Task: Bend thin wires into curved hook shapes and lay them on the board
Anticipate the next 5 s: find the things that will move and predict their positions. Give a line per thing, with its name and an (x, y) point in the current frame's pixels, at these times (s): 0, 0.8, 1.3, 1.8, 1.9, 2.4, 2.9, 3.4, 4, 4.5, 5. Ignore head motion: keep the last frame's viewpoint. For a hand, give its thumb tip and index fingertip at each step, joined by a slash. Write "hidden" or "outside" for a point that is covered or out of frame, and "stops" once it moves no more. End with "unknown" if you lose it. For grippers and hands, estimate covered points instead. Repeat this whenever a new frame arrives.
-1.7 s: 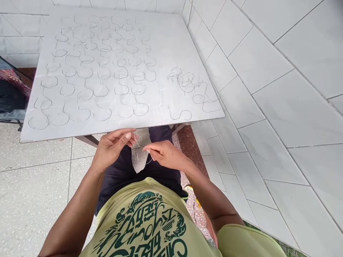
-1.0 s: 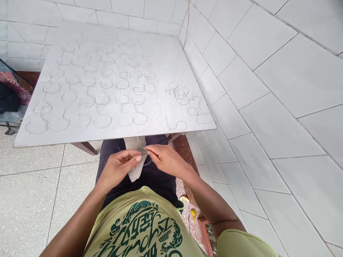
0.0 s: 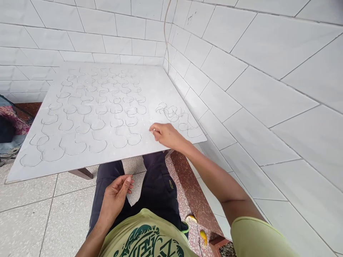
thin curved wire: (150, 134) (147, 120) stops
thin curved wire: (170, 141) (170, 141) (170, 141) (168, 136) (169, 134) (153, 166) (145, 170) (141, 171) (139, 173) (137, 177) (135, 178)
left hand: (130, 179)/(133, 177) (128, 185)/(129, 186) (133, 183)/(131, 185) (135, 186)/(133, 187) (136, 185)/(135, 186) (148, 164)/(150, 159) (143, 164)/(144, 160) (141, 164)/(141, 161) (139, 167)/(141, 168) (138, 180)/(144, 178) (136, 181)/(142, 181)
right hand: (153, 132)/(150, 134) (152, 116)/(151, 118) (176, 136)/(173, 136) (178, 136)/(176, 138) (178, 137)/(176, 138) (149, 172)/(149, 173) (153, 166)/(147, 168) (150, 170)/(142, 174) (149, 173)/(140, 178) (145, 174)/(138, 173) (144, 176)/(136, 178)

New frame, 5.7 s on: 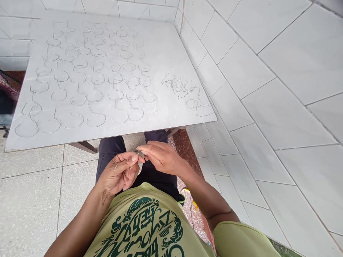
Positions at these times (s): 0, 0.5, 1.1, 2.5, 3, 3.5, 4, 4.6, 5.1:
thin curved wire: (136, 154) (130, 156) (136, 147) (139, 150) (141, 146) (140, 147) (137, 146) (140, 147) (142, 148)
left hand: (137, 157)/(142, 161) (136, 154)/(140, 159) (131, 151)/(134, 153) (139, 150)/(141, 156) (133, 149)/(138, 149) (135, 149)/(139, 158) (135, 145)/(141, 151) (138, 148)/(143, 152) (133, 146)/(139, 149)
right hand: (147, 154)/(135, 152) (141, 153)/(132, 153) (147, 145)/(139, 146) (147, 151)/(149, 156) (150, 143)/(147, 147) (148, 149)/(149, 154) (150, 150)/(145, 154) (150, 150)/(144, 156) (152, 150)/(149, 149)

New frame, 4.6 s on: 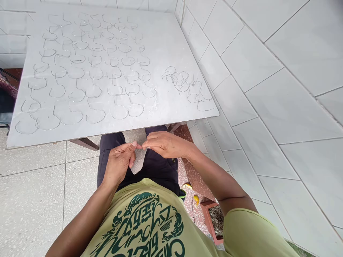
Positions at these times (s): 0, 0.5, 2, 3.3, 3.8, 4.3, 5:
thin curved wire: (139, 143) (142, 144) (141, 149) (140, 140) (137, 140) (141, 148) (142, 147)
left hand: (137, 144)/(143, 148) (133, 142)/(139, 145) (141, 151)/(142, 157) (139, 148)/(143, 151) (136, 145)/(140, 146) (132, 147)/(138, 152) (126, 145)/(138, 147)
right hand: (149, 146)/(144, 152) (152, 146)/(149, 145) (149, 148)/(141, 150) (144, 139)/(147, 143) (139, 153)/(141, 159) (145, 146)/(144, 152) (148, 143)/(142, 140)

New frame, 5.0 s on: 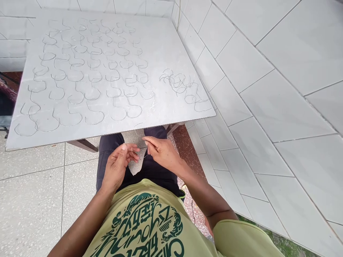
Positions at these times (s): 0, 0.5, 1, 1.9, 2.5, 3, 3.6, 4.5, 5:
thin curved wire: (140, 147) (141, 148) (140, 148) (142, 142) (143, 139) (143, 134) (160, 71) (154, 106) (150, 104)
left hand: (125, 146)/(137, 147) (133, 138)/(135, 142) (132, 142)/(134, 145) (131, 128)/(135, 132) (133, 127)/(137, 126) (121, 131)/(124, 127) (108, 152)/(109, 150) (110, 150)/(111, 149) (110, 150)/(111, 148)
right hand: (147, 143)/(141, 140) (145, 145)/(140, 145) (144, 145)/(139, 147) (148, 143)/(150, 149) (149, 140)/(149, 145) (153, 126)/(154, 133) (163, 64)/(162, 69) (157, 103)/(157, 107) (161, 99)/(162, 104)

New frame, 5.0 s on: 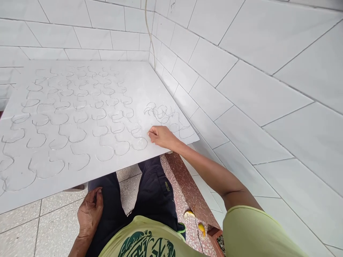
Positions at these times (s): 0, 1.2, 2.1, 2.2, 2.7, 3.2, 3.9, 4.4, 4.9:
thin curved wire: (185, 133) (181, 135) (141, 186) (140, 189) (133, 189) (133, 198) (123, 193) (124, 192) (123, 189)
left hand: (100, 192)/(101, 189) (100, 189)/(99, 187) (132, 173)/(138, 171) (129, 174)/(136, 176) (130, 180)/(136, 185) (135, 200)/(140, 199) (119, 195)/(124, 194) (124, 203)/(129, 203) (121, 202)/(126, 201)
right hand: (150, 133)/(151, 138) (186, 133)/(185, 134) (144, 183)/(147, 186) (142, 184)/(144, 189) (143, 179)/(137, 170) (141, 181)/(132, 178) (135, 189)/(130, 189) (134, 188)/(130, 194) (136, 188)/(126, 185)

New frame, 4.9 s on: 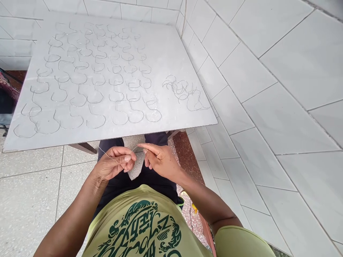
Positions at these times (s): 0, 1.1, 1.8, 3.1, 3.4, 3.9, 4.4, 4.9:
thin curved wire: (132, 150) (136, 154) (137, 147) (143, 151) (147, 153) (147, 153) (148, 155) (148, 156)
left hand: (130, 158)/(135, 159) (130, 153)/(136, 159) (131, 155)/(139, 155) (133, 156)/(141, 152) (136, 153)/(137, 142) (139, 153)/(144, 153) (136, 159)/(141, 157) (133, 162)/(139, 160)
right hand: (145, 152)/(135, 147) (140, 155)/(141, 161) (145, 146)/(145, 151) (152, 153)/(141, 150) (154, 148)/(148, 143) (151, 148)/(148, 144) (144, 149)/(140, 147) (151, 142)/(144, 150)

